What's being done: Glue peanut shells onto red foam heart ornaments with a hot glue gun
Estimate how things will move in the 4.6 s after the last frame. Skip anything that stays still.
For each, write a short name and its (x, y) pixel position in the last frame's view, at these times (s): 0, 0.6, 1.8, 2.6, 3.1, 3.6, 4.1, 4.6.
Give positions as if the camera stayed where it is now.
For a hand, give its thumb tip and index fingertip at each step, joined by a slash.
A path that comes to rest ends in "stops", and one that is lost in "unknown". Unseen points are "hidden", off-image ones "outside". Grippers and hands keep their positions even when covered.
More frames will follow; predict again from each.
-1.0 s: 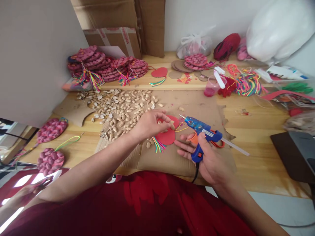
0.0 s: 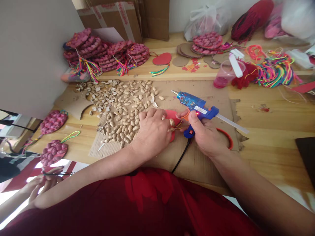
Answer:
left hand: (169, 127)/(168, 127) (168, 127)/(166, 127) (170, 126)/(170, 129) (170, 126)/(170, 129) (169, 126)/(169, 129) (169, 126)/(168, 129) (167, 121)/(170, 123) (168, 128)/(169, 130)

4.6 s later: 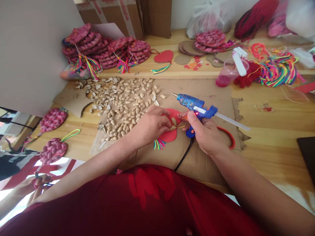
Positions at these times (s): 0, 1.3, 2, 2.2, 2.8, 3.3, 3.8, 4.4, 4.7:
blue hot glue gun: (196, 108) (202, 109) (193, 112) (193, 112) (192, 112) (195, 110) (217, 134) (226, 120) (228, 117)
left hand: (170, 126)/(171, 128) (171, 126)/(172, 129) (169, 125)/(170, 128) (169, 126)/(170, 127) (169, 126)/(170, 127) (170, 127)/(169, 126) (164, 115)/(170, 110) (161, 132)/(161, 120) (160, 136)/(163, 122)
right hand: (188, 111)/(182, 116) (189, 113)/(185, 115) (184, 120)/(181, 120) (183, 120)/(180, 121) (182, 120)/(180, 119) (185, 116)/(183, 118) (214, 137)/(200, 140) (218, 119)/(207, 123) (222, 115)/(209, 122)

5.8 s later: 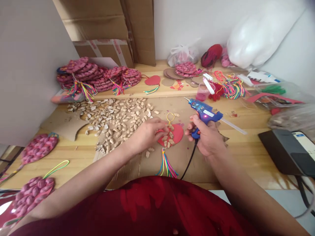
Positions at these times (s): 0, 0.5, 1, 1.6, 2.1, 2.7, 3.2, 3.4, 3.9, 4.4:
blue hot glue gun: (204, 112) (192, 114) (190, 114) (190, 114) (189, 114) (191, 113) (181, 115) (177, 117) (176, 115) (175, 115)
left hand: (166, 133)/(168, 134) (172, 128)/(176, 128) (171, 127)/(173, 129) (170, 126)/(173, 130) (170, 126)/(173, 130) (163, 123)/(169, 120) (162, 126)/(167, 125) stops
right hand: (193, 114)/(192, 118) (182, 117)/(182, 119) (180, 118)/(180, 119) (179, 118)/(180, 120) (179, 118)/(179, 120) (180, 118)/(180, 119) (172, 124)/(173, 122) (171, 126)/(172, 123) (170, 124)/(172, 119) (171, 125)/(171, 120)

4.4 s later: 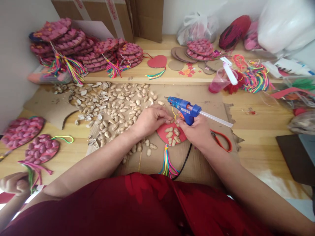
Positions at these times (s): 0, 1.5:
blue hot glue gun: (184, 108) (271, 88)
left hand: (168, 120)/(173, 120) (151, 177)/(148, 177)
right hand: (178, 119)/(178, 114) (239, 93)/(236, 93)

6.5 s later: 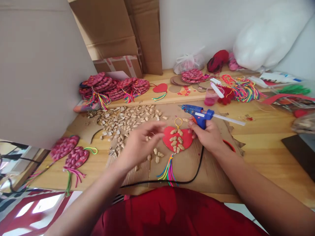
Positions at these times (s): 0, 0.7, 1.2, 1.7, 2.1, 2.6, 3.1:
peanut shell half: hidden (189, 134) (189, 134) (190, 132) (189, 128) (188, 121) (189, 121)
left hand: (167, 137)/(170, 132) (173, 138)/(175, 137) (171, 138)/(172, 135) (182, 140)/(181, 140) (185, 139)/(182, 140) (182, 130)/(183, 129) (182, 133)/(184, 128)

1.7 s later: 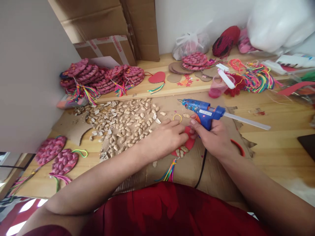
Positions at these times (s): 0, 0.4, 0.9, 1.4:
peanut shell half: (192, 131) (192, 127) (191, 120) (193, 119)
left hand: (183, 140)/(182, 140) (186, 139)/(183, 140) (184, 131)/(185, 129) (184, 135)/(185, 127)
right hand: (189, 120)/(191, 118) (190, 119)/(192, 117) (190, 124)/(190, 120) (188, 128)/(191, 121)

